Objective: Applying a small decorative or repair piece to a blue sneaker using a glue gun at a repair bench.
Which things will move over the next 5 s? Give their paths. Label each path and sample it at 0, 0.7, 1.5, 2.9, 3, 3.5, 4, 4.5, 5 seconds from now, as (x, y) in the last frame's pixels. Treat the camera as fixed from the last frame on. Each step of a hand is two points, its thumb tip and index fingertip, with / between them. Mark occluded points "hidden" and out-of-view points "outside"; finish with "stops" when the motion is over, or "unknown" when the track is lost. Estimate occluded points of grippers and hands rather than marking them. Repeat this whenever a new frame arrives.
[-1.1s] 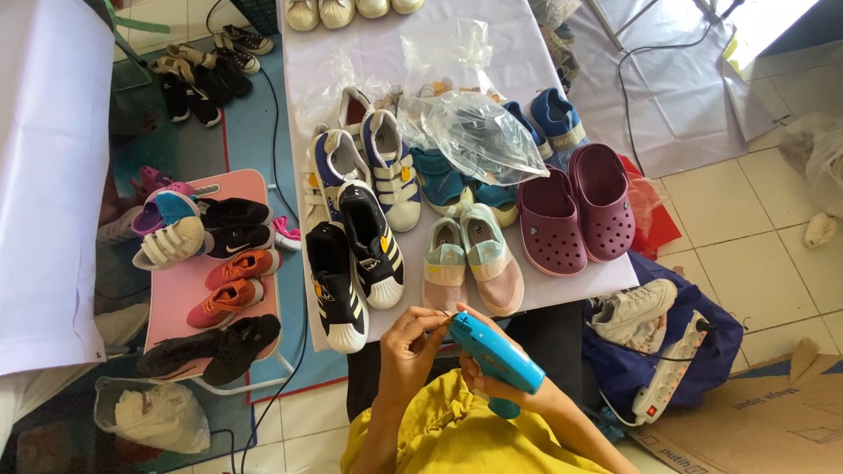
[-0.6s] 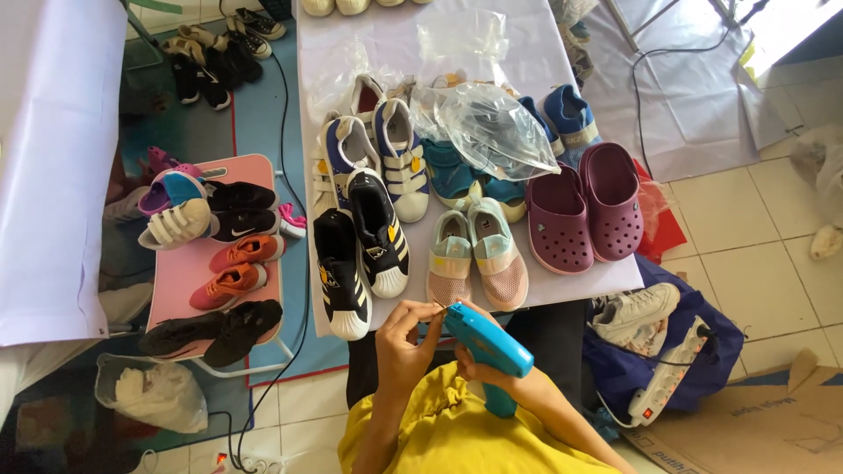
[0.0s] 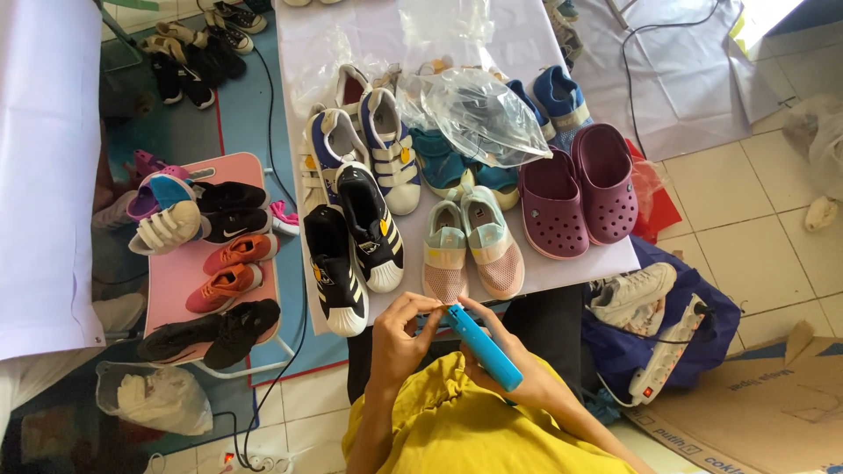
blue glue gun: (483, 346) (585, 148) (569, 162) stops
small round orange piece: (441, 304) (378, 302) (414, 276) (452, 302) (449, 300) (429, 293) (401, 292) (421, 294) (454, 302)
left hand: (441, 309)/(442, 308) (371, 306)/(375, 311) (410, 278)/(419, 283) (448, 298)/(454, 306) (443, 299)/(451, 305) (422, 291)/(434, 293) (395, 295)/(403, 294) (420, 300)/(412, 295) (456, 310)/(443, 304)
right hand: (462, 365)/(457, 297) (568, 178)/(622, 125) (427, 338)/(413, 298) (543, 266)/(541, 253) (552, 263)/(551, 250) (563, 267)/(564, 254) (580, 270)/(578, 261) (514, 304)/(513, 295) (501, 306)/(500, 301)

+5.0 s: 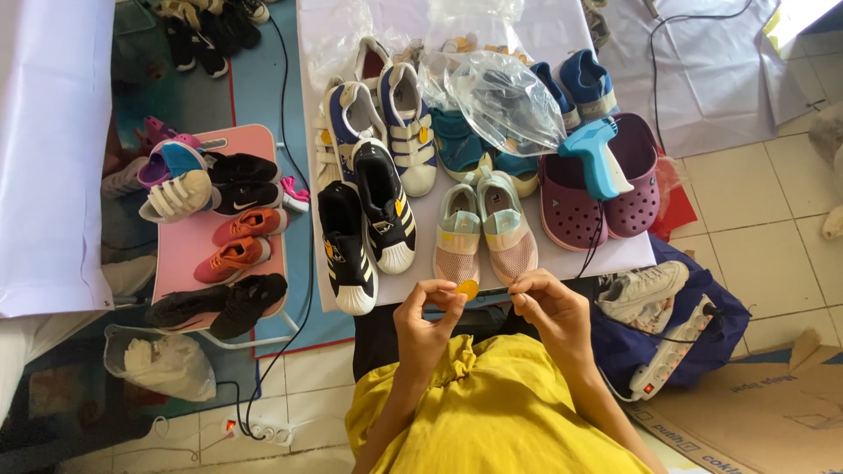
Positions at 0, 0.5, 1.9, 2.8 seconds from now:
small round orange piece: (468, 288) (472, 290) (484, 301) (473, 303)
left hand: (468, 297)/(456, 290) (469, 295)/(460, 290) (486, 307)/(488, 308) (470, 307)/(467, 304)
right hand: (515, 295)/(514, 291) (488, 295)/(494, 294) (491, 302)/(497, 306) (495, 320)/(474, 303)

